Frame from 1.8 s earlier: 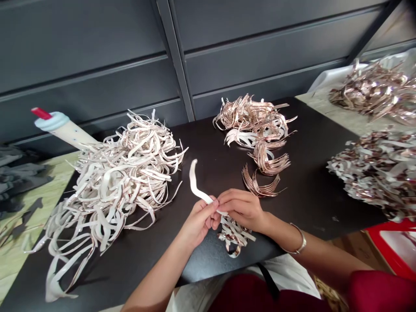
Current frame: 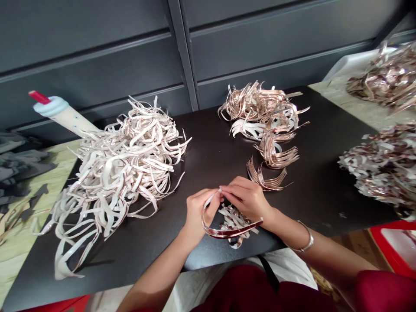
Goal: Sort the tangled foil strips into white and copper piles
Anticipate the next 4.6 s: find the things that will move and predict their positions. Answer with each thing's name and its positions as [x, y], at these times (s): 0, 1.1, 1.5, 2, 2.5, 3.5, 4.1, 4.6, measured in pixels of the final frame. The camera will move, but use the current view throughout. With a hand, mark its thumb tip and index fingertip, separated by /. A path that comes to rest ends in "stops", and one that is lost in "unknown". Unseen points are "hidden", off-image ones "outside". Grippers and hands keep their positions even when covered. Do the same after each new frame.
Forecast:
copper and white foil strip: [213, 232] [218, 227] [223, 227] [212, 235] [208, 179] [209, 169] [202, 177] [204, 178]
left hand: [220, 193]/[227, 198] [221, 194]/[225, 201] [222, 197]/[224, 206] [222, 196]/[225, 202] [225, 194]/[221, 206] [219, 199]/[223, 208] [226, 204]/[221, 188] [224, 201]/[218, 183]
right hand: [225, 192]/[218, 192] [225, 190]/[219, 191] [223, 193]/[228, 201] [223, 192]/[225, 192] [224, 199]/[225, 201] [221, 190]/[224, 195] [221, 199]/[218, 194] [229, 194]/[219, 185]

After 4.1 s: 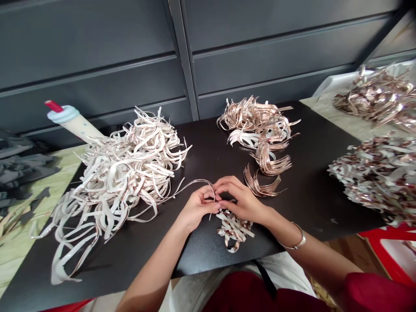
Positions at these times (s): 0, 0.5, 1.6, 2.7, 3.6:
copper and white foil strip: [202, 181] [203, 183] [212, 180] [210, 188] [206, 187]
left hand: [223, 206]/[219, 193] [221, 204]/[216, 187] [218, 202]/[219, 204] [215, 198]/[216, 200] [207, 190]/[211, 190]
right hand: [219, 202]/[216, 197] [227, 198]/[217, 189] [216, 196]/[222, 199] [224, 200]/[214, 185] [243, 194]/[233, 177]

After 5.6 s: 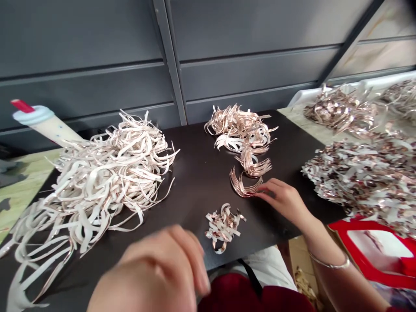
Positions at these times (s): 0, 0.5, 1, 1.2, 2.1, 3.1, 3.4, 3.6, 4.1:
copper and white foil strip: hidden [245, 178] [184, 183] [180, 190] [184, 222] [201, 234] [198, 232] [201, 235] [205, 236]
right hand: [258, 193]/[257, 193] [251, 189]/[251, 192] [209, 191]/[203, 190] [205, 193]/[208, 193] [206, 196]/[203, 197] [212, 194]/[210, 202] [210, 194]/[206, 198] [211, 194]/[210, 202] [209, 195]/[213, 203]

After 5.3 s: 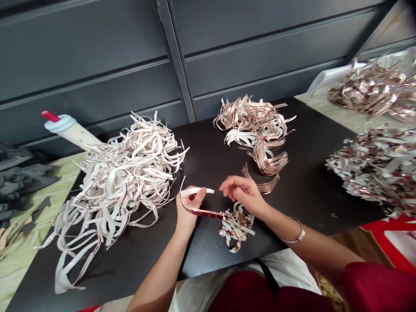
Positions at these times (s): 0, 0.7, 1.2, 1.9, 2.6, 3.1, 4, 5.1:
copper and white foil strip: [187, 208] [181, 203] [207, 233] [211, 235] [210, 233] [213, 234] [184, 207] [205, 184]
left hand: [206, 188]/[206, 196] [218, 199]/[218, 206] [215, 197]/[220, 205] [216, 198]/[220, 208] [217, 198]/[218, 210] [218, 199]/[219, 213] [207, 190]/[213, 197] [222, 201]/[215, 211]
right hand: [230, 194]/[220, 193] [224, 200]/[218, 200] [220, 194]/[215, 193] [220, 195]/[217, 200] [221, 194]/[218, 198] [223, 194]/[222, 201] [223, 192]/[226, 195] [217, 201]/[221, 205]

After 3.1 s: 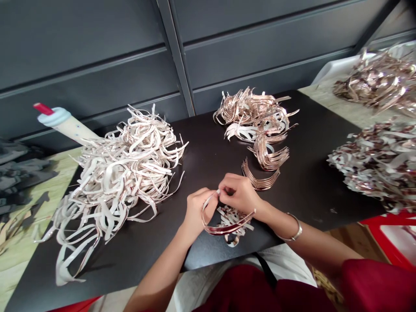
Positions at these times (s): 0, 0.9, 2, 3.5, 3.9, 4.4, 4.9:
copper and white foil strip: [211, 230] [181, 203] [203, 179] [199, 179] [199, 182] [200, 184] [204, 188]
left hand: [216, 195]/[217, 209] [206, 185]/[211, 193] [220, 197]/[213, 207] [222, 204]/[216, 182] [220, 207]/[214, 193] [214, 200]/[208, 182] [210, 200]/[209, 187]
right hand: [221, 190]/[221, 196] [221, 188]/[224, 191] [216, 197]/[220, 200] [215, 197]/[210, 195] [224, 188]/[213, 189] [221, 192]/[211, 193] [231, 180]/[228, 183]

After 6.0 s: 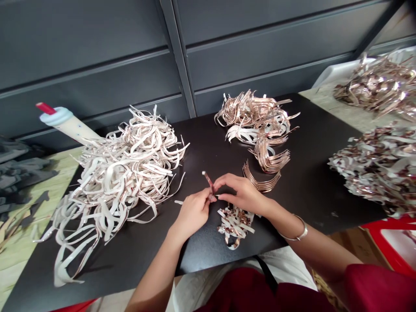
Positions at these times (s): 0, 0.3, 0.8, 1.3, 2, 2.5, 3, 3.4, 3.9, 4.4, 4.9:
copper and white foil strip: [210, 185] [208, 185] [209, 186] [206, 186] [190, 178] [193, 182] [179, 188] stops
copper and white foil strip: hidden hidden hidden hidden hidden hidden [266, 165] [204, 185] [187, 174] [195, 227] [214, 234]
left hand: [210, 200]/[218, 199] [216, 199]/[218, 196] [213, 194]/[217, 197] [208, 188]/[211, 185] [198, 183]/[203, 179] [192, 182]/[195, 171] [209, 190]/[214, 185] [210, 188]/[211, 191] [209, 189]/[215, 195] [213, 193]/[216, 202] [217, 196]/[223, 201]
right hand: [219, 194]/[215, 190] [219, 197]/[209, 194] [229, 194]/[215, 183] [238, 191]/[225, 179] [243, 220]/[226, 217] [271, 183]/[261, 182] [274, 168]/[270, 171] [224, 188]/[221, 191] [221, 190]/[217, 193] [220, 194]/[213, 193] [221, 192]/[217, 198]

